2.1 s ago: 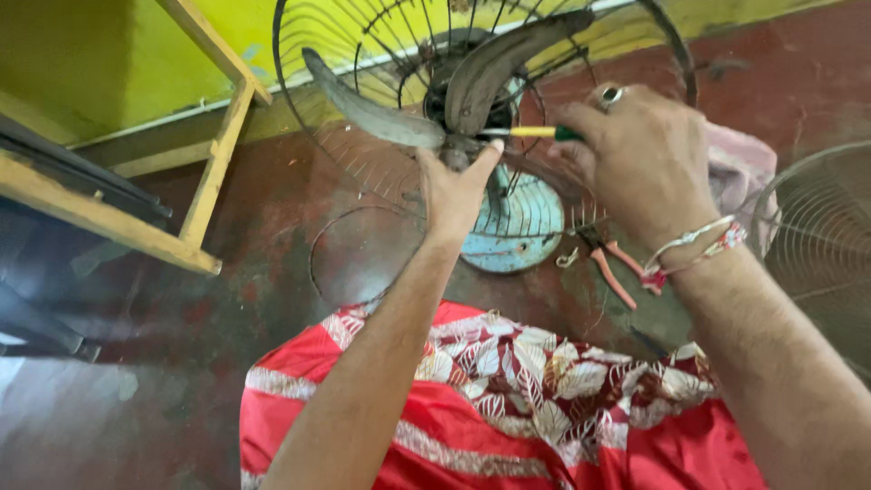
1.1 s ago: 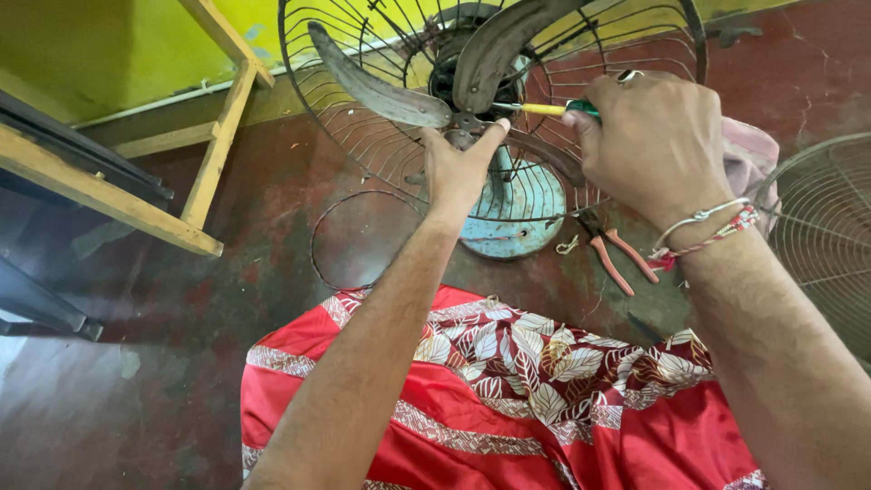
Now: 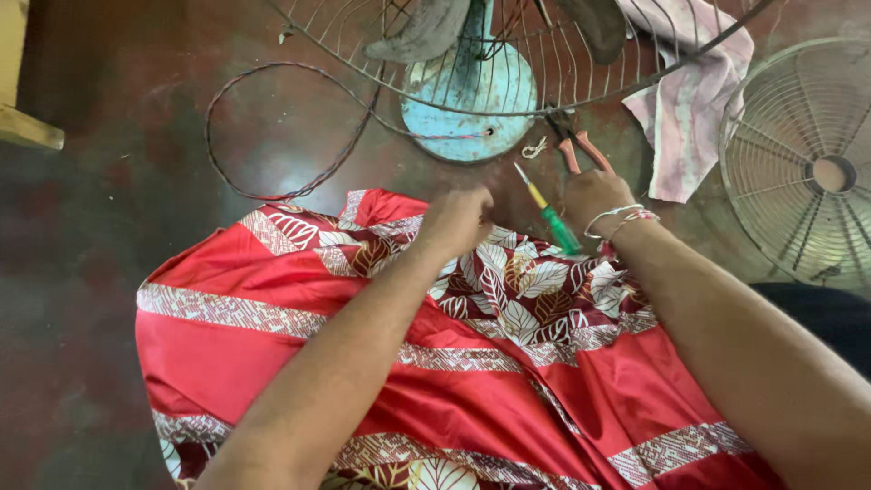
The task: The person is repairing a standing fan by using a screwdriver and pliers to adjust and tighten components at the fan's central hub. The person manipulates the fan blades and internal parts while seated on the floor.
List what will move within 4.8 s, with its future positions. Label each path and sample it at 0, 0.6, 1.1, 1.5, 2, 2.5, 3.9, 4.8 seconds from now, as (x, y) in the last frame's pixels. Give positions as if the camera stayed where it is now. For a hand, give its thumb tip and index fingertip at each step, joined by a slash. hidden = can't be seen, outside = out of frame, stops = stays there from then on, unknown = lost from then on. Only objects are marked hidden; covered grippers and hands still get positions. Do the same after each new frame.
pliers with pink-orange handles: (574, 144) (574, 131) (586, 150) (577, 154) (563, 161) (468, 197) (452, 202) (470, 176)
left hand: (492, 226)/(488, 204) (477, 271)/(477, 265) (494, 244)/(481, 236) (488, 252)/(483, 243) (471, 268)/(466, 260) (464, 278)/(466, 266) (455, 236)/(446, 217) (444, 210)/(423, 168)
right hand: (560, 203)/(576, 201) (572, 171)/(602, 143) (573, 184)/(602, 168) (566, 195)/(593, 168) (558, 202)/(592, 182) (489, 237)/(501, 201) (464, 230)/(474, 189) (480, 210)/(488, 162)

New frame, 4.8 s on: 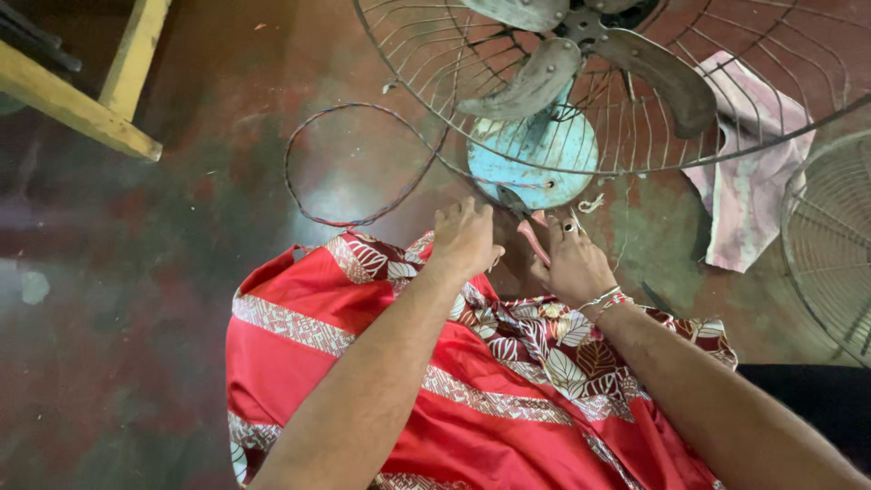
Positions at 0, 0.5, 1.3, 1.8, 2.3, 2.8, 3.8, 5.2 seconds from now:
pliers with pink-orange handles: (528, 223) (522, 222) (543, 245) stops
left hand: (501, 253)/(484, 212) (496, 245)/(479, 192) (473, 256)/(466, 219) (464, 329)/(438, 297) (506, 277)/(491, 259) (505, 251)/(489, 243) (492, 233)/(488, 232) (514, 233)/(504, 214)
right hand: (538, 257)/(549, 213) (543, 249)/(546, 210) (617, 250)/(623, 219) (624, 270)/(632, 266) (594, 276)/(603, 271) (590, 280)/(600, 276) (587, 243)/(590, 234) (586, 240)/(586, 230)

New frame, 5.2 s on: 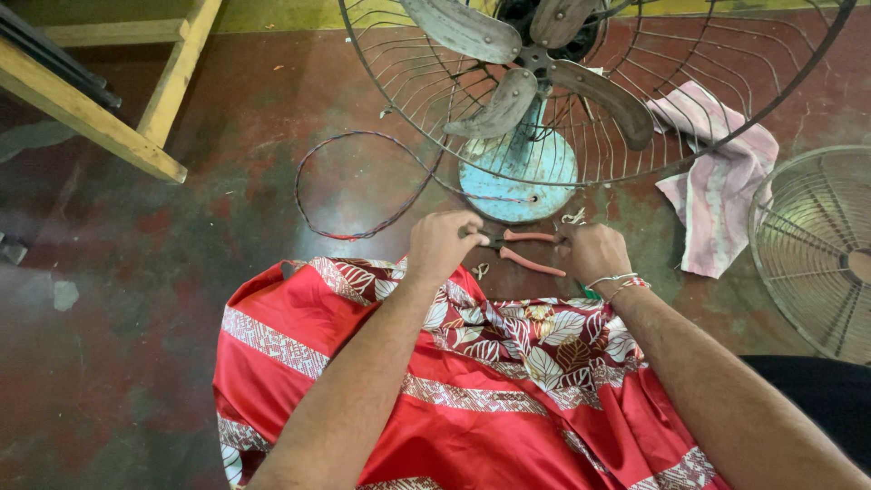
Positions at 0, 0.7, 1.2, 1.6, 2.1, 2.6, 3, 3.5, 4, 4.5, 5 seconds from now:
small metal screw: (470, 230) (471, 229) (473, 227) (512, 237) (516, 216) (517, 217) (512, 221) (517, 215) (518, 213) (514, 218) (515, 224)
left hand: (488, 239)/(480, 222) (488, 231)/(478, 227) (485, 230)/(483, 214) (512, 242)/(507, 237) (511, 222)/(508, 211) (511, 220)/(510, 211) (510, 219)/(512, 219) (508, 214)/(514, 225) (507, 211)/(510, 215) (508, 217)/(507, 218) (513, 231)/(513, 225)
right hand: (558, 248)/(559, 239) (557, 246)/(559, 238) (568, 228)/(560, 224) (536, 241)/(534, 232) (530, 225)/(521, 215) (526, 220)/(523, 218) (523, 224)/(520, 213) (525, 215)/(520, 212) (524, 217)/(521, 214) (521, 220)/(518, 217) (524, 227)/(520, 223)

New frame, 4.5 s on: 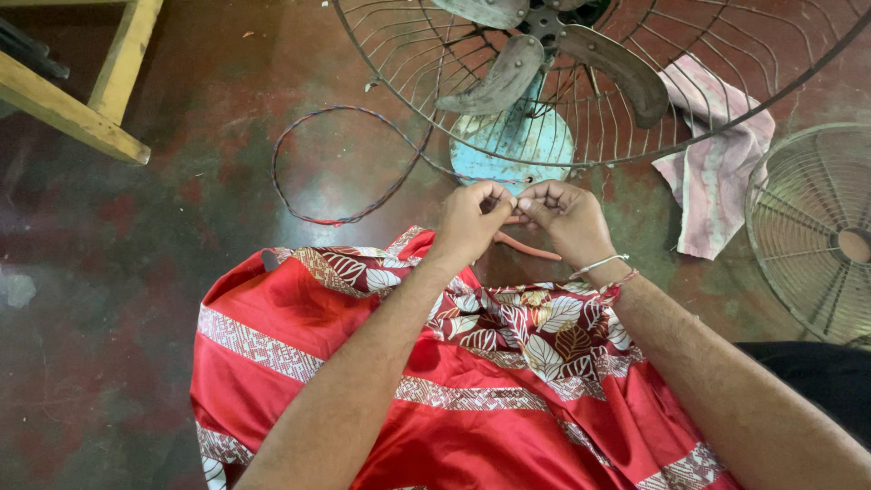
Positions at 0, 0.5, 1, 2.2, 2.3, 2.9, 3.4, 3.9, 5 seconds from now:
small metal screw: (517, 203) (518, 208) (492, 204) (249, 241) (301, 217) (495, 173) hidden hidden hidden
left hand: (511, 202)/(510, 203) (516, 216)/(516, 210) (489, 201)/(485, 193) (171, 219)/(200, 231) (240, 197)/(251, 195) (489, 170)/(482, 171) (562, 204)/(550, 210) (544, 240)/(541, 237) (476, 173)/(472, 173)
right hand: (525, 205)/(521, 201) (528, 212)/(523, 207) (511, 203)/(509, 197) (263, 240)/(255, 229) (310, 218)/(303, 209) (503, 177)/(496, 180) (579, 226)/(578, 224) (621, 222)/(618, 221) (587, 254)/(596, 248)

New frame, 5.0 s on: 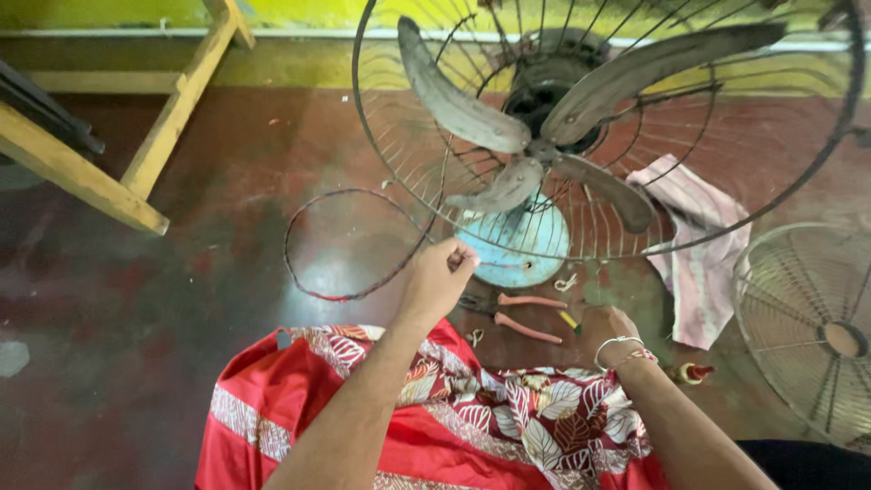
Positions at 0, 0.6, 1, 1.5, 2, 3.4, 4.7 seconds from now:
green-handled screwdriver with yellow shaft: (572, 323) (545, 317) (536, 325) (534, 312) (544, 313) (663, 215) (600, 189)
metal fan with blue base: (544, 143) (544, 143) (553, 138) (556, 141) (564, 137) (557, 137) (549, 148)
left hand: (475, 260)/(471, 260) (512, 179)/(493, 161) (526, 159)/(529, 157) (512, 148)/(523, 149) (526, 159)/(536, 161) (522, 159)/(525, 167) (513, 157)/(515, 155)
right hand: (579, 334)/(586, 328) (544, 329)/(556, 318) (546, 336)/(558, 335) (541, 326)/(547, 310) (550, 327)/(560, 311) (663, 232)/(674, 217) (594, 209)/(605, 183)

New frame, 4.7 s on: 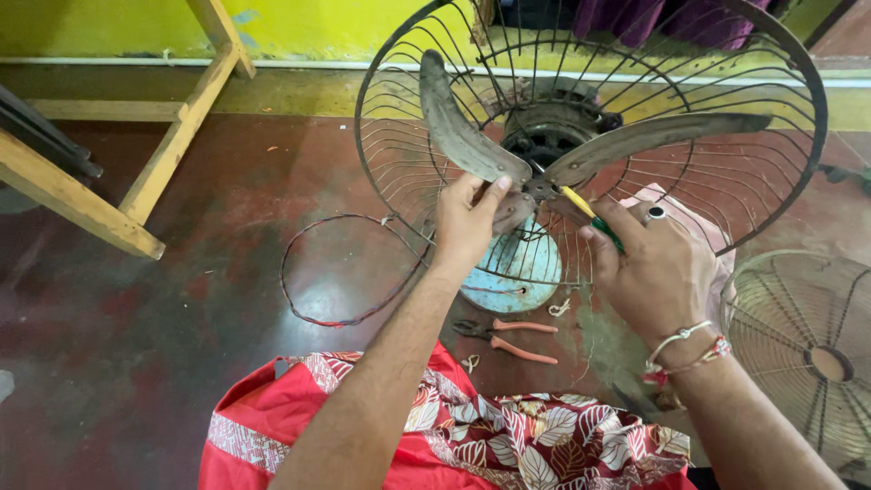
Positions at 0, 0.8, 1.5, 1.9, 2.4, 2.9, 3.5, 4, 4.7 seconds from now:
green-handled screwdriver with yellow shaft: (591, 215) (580, 200) (581, 197) (583, 194) (581, 200) (592, 198) (593, 203) (614, 214) (557, 275)
metal fan with blue base: (542, 173) (538, 174) (537, 171) (539, 170) (534, 176) (538, 173) (539, 171) (536, 168) (517, 151)
left hand: (506, 181)/(509, 179) (503, 180)/(506, 182) (502, 176)/(505, 181) (502, 179)/(504, 184) (499, 181)/(501, 184) (503, 184)/(506, 185) (503, 180)/(508, 182) (492, 169)/(499, 174) (462, 159)/(472, 167)
right hand: (586, 234)/(595, 208) (585, 221)/(592, 203) (585, 219)/(596, 203) (592, 217)/(601, 197) (589, 219)/(594, 202) (596, 217)/(606, 202) (594, 217)/(609, 205) (616, 230)/(632, 221) (561, 303)/(571, 283)

